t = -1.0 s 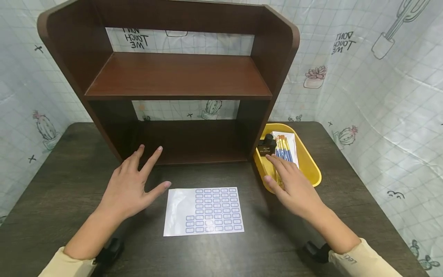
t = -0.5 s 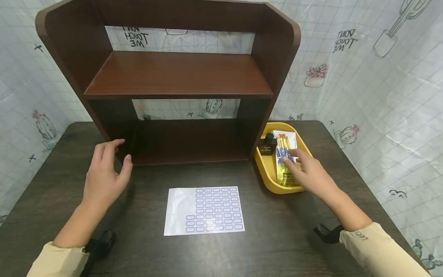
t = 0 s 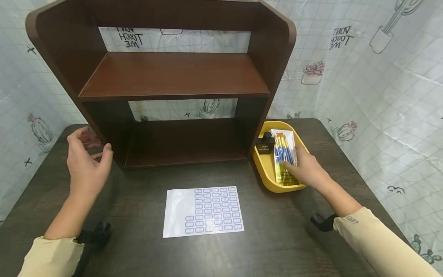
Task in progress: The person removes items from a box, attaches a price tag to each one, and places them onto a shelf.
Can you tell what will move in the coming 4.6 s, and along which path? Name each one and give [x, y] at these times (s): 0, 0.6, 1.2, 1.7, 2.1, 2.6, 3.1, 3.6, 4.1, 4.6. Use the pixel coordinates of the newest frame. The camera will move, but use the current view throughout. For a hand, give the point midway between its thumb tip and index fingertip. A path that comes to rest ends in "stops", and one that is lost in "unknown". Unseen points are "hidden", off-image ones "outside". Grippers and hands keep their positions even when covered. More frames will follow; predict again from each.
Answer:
pack of artist paintbrushes: [285, 157] [285, 157] [285, 157] [285, 157] [286, 156] [290, 147] [292, 142] [284, 156] [274, 164] [255, 177]
left hand: [108, 136] [113, 134] [113, 134] [113, 134] [113, 134] [114, 135] [114, 135] [115, 146] [158, 170] [192, 192]
right hand: [294, 155] [294, 156] [296, 156] [296, 156] [296, 155] [299, 147] [301, 143] [294, 157] [283, 166] [263, 174]

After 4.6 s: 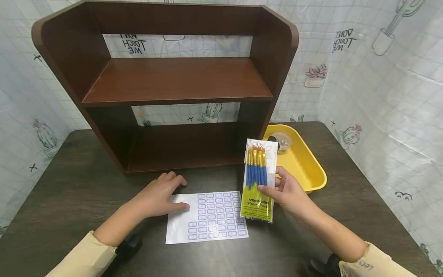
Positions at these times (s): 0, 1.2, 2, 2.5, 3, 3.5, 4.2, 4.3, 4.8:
pack of artist paintbrushes: [259, 181] [242, 192] [232, 204] [229, 207] [231, 212] stops
white sheet of price labels: [206, 217] [206, 214] [188, 187] [180, 170] [185, 167] [200, 169] [212, 167] [213, 164] [214, 157]
small blue-bordered price label: [192, 224] [195, 223] [173, 196] [171, 181] [179, 181] [192, 183] [204, 182] [205, 179] [204, 170]
left hand: [195, 196] [194, 201] [176, 173] [167, 163] [170, 161] [182, 163] [195, 164] [195, 164] [206, 171]
right hand: [267, 178] [251, 191] [242, 203] [240, 206] [242, 208] [246, 195] [247, 175] [248, 173] [248, 169]

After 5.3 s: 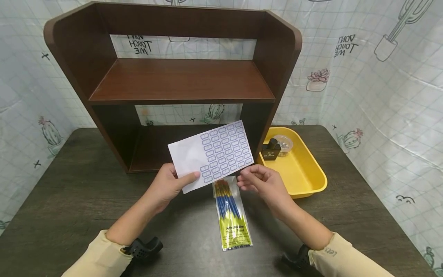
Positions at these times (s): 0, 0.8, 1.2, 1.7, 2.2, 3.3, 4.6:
small blue-bordered price label: [204, 168] [213, 174] [213, 174] [212, 173] [211, 171] [211, 173] [208, 177]
left hand: [207, 170] [216, 176] [219, 176] [218, 176] [218, 177] [210, 162] [199, 164]
right hand: [248, 174] [226, 173] [224, 173] [223, 176] [222, 176] [222, 171] [221, 179]

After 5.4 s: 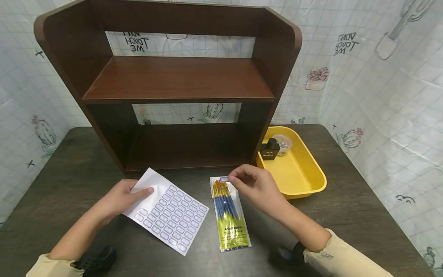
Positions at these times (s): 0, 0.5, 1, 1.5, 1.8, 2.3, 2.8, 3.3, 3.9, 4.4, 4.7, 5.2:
small blue-bordered price label: [224, 179] [229, 190] [228, 197] [227, 198] [227, 198] stops
left hand: [163, 191] [161, 193] [163, 181] [208, 195] [217, 204] [222, 203] stops
right hand: [237, 180] [241, 191] [240, 197] [240, 198] [238, 198] stops

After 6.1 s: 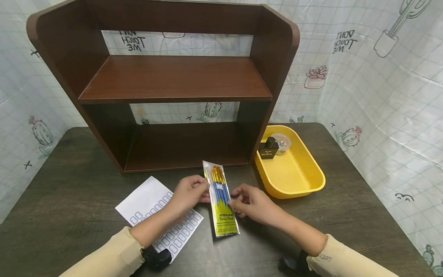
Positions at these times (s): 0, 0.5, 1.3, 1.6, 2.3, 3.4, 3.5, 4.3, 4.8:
pack of artist paintbrushes: [221, 199] [217, 188] [211, 179] [208, 172] [202, 108] [191, 70] [191, 72] [194, 74] [193, 75]
small blue-bordered price label: [219, 186] [215, 174] [209, 167] [205, 161] [199, 94] [190, 57] [191, 61] [192, 64] [192, 64]
left hand: [217, 185] [210, 177] [120, 140] [108, 127] [116, 131] stops
right hand: [238, 200] [235, 211] [235, 206] [234, 202] [225, 145] [201, 78] [202, 79] [211, 82] [211, 82]

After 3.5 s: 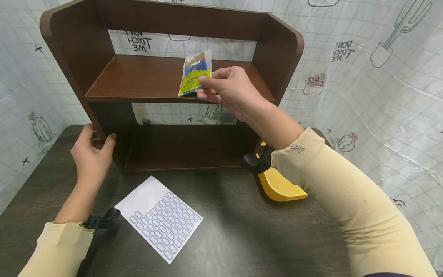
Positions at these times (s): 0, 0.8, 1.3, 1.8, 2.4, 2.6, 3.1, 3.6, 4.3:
right hand: [207, 81] [217, 84] [217, 85] [236, 110] [279, 147] [283, 144] [276, 147] [274, 151] [281, 146]

